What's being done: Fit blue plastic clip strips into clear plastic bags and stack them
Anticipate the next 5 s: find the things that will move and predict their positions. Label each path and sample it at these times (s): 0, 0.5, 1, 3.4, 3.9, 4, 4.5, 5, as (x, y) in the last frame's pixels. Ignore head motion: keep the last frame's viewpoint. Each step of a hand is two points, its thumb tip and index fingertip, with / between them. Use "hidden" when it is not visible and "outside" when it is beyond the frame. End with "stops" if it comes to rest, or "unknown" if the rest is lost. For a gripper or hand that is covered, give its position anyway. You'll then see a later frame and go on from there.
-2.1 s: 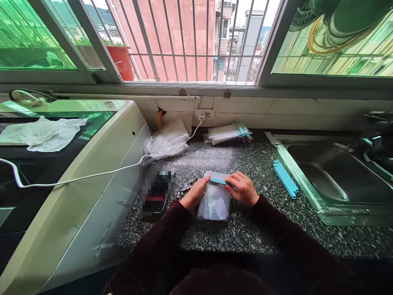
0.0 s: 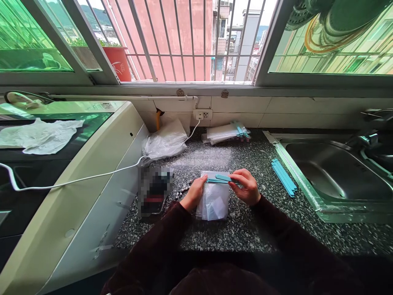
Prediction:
blue plastic hinged clip strip: (221, 179) (228, 178) (234, 177) (242, 169) (244, 172) (244, 173) (245, 172) (250, 168)
folded clear plastic bag bundle: (213, 198) (212, 196) (210, 194) hidden hidden hidden (208, 189) (210, 189)
right hand: (230, 181)/(227, 178) (238, 176)/(236, 173) (244, 173)/(244, 170) (241, 172)/(242, 163) (237, 176)/(236, 171) (237, 176)/(237, 173) (238, 174)/(239, 173) (242, 167)/(243, 166)

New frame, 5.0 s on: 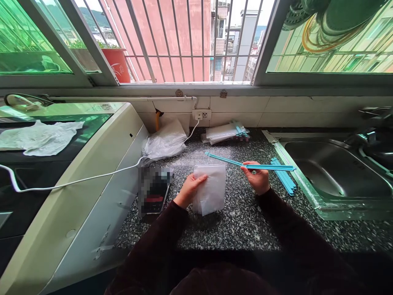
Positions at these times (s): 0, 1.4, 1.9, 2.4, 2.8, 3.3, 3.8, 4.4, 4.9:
blue plastic hinged clip strip: (249, 167) (238, 177) (236, 174) (235, 176) (233, 179) (220, 178) (215, 178) stops
folded clear plastic bag bundle: (210, 188) (213, 192) (211, 190) (212, 192) (214, 193) (214, 197) (214, 198) stops
left hand: (208, 176)/(210, 176) (209, 176)/(210, 177) (207, 174)/(206, 174) (208, 176)/(208, 176) (209, 176)/(209, 177) (212, 179)/(211, 180) (213, 180)/(213, 180) stops
right hand: (241, 166)/(242, 165) (231, 179)/(231, 178) (235, 176)/(236, 174) (237, 178)/(235, 176) (234, 181)/(233, 178) (228, 184)/(227, 180) (226, 184)/(225, 182) (224, 185)/(224, 183) (224, 186)/(224, 185)

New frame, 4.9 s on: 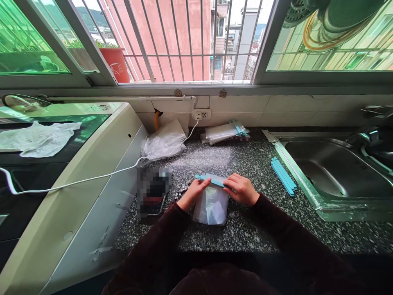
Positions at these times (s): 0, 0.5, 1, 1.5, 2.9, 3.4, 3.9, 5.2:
blue plastic hinged clip strip: (214, 182) (215, 186) (216, 189) (217, 186) (222, 177) (223, 176) (219, 182) (213, 175)
folded clear plastic bag bundle: (211, 202) (211, 205) (213, 210) (213, 206) (219, 193) (219, 188) (216, 200) (212, 191)
left hand: (213, 180)/(215, 184) (212, 180)/(214, 186) (216, 187)/(212, 194) (212, 181)/(209, 183) (219, 191)/(217, 188) (216, 186)/(214, 187) (216, 185)/(214, 181) (205, 175)/(206, 173)
right hand: (223, 187)/(223, 186) (225, 185)/(226, 181) (220, 194)/(227, 196) (222, 190)/(226, 191) (228, 182)/(230, 184) (230, 180)/(232, 183) (226, 185)/(228, 187) (230, 179)/(229, 173)

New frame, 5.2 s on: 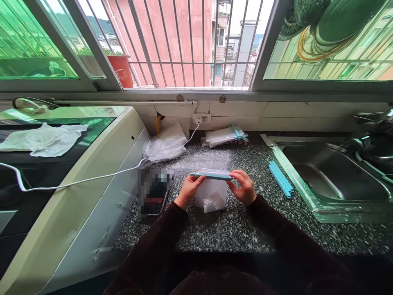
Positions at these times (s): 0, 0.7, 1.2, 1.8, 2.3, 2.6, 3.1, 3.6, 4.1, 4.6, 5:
blue plastic hinged clip strip: (212, 176) (235, 153) (242, 150) (244, 152) stops
folded clear plastic bag bundle: (212, 192) (225, 159) (232, 153) (235, 153) stops
clear plastic bag: hidden hidden hidden hidden hidden hidden (167, 145) (198, 161) (234, 191) (238, 202) (234, 196)
left hand: (205, 176)/(206, 175) (217, 169)/(213, 156) (225, 164)/(226, 158) (225, 164)/(225, 160) (204, 162)/(204, 161) (170, 158)/(167, 154) (168, 153)/(168, 156) (202, 176)/(200, 179) (232, 214)/(229, 216) (219, 213)/(225, 213) (217, 190)/(216, 191)
right hand: (229, 180)/(228, 175) (239, 161)/(240, 162) (244, 157)/(245, 158) (244, 159)/(247, 161) (232, 158)/(232, 156) (194, 157)/(194, 156) (174, 152)/(174, 151) (214, 168)/(214, 170) (253, 209)/(252, 211) (253, 223)/(252, 215) (246, 203)/(243, 201)

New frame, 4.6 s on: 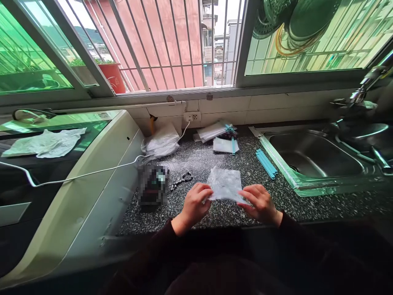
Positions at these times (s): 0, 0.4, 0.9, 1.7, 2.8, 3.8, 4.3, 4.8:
clear plastic bag: (225, 184) (219, 176) (214, 172) (215, 188) (215, 195) (210, 198) (215, 198) (220, 198)
left hand: (209, 195)/(215, 194) (201, 170)/(202, 173) (193, 164)/(195, 168) (201, 178)/(199, 185) (206, 181)/(202, 188) (200, 189)/(199, 191) (192, 196)/(194, 186) (199, 193)/(203, 193)
right hand: (239, 201)/(238, 194) (231, 183)/(228, 182) (228, 170)/(230, 174) (235, 175)/(235, 178) (209, 188)/(207, 188) (232, 201)/(228, 196) (228, 192)/(226, 195) (232, 192)/(231, 193)

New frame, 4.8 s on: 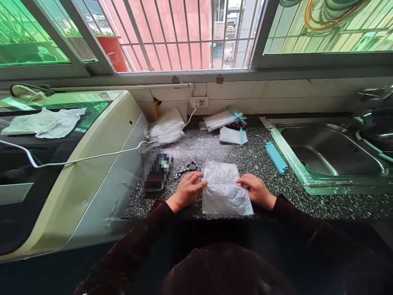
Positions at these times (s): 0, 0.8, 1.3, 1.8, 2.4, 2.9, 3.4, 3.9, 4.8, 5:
clear plastic bag: (225, 189) (221, 171) (222, 170) (219, 169) (224, 179) (219, 173) (216, 178) (216, 179) (221, 171) (220, 169)
left hand: (204, 184)/(207, 183) (205, 173)/(202, 183) (214, 184)/(214, 177) (211, 178)/(208, 184) (228, 192)/(225, 184) (217, 162)/(217, 155) (218, 163)/(215, 165) (213, 159)/(211, 160) (219, 163)/(217, 157) (214, 159)/(216, 161)
right hand: (238, 185)/(236, 186) (236, 172)/(242, 183) (239, 183)/(238, 181) (242, 175)/(244, 180) (234, 170)/(238, 175) (229, 160)/(231, 163) (225, 161)/(226, 164) (226, 162)/(226, 165) (233, 155)/(234, 158) (238, 155)/(238, 157)

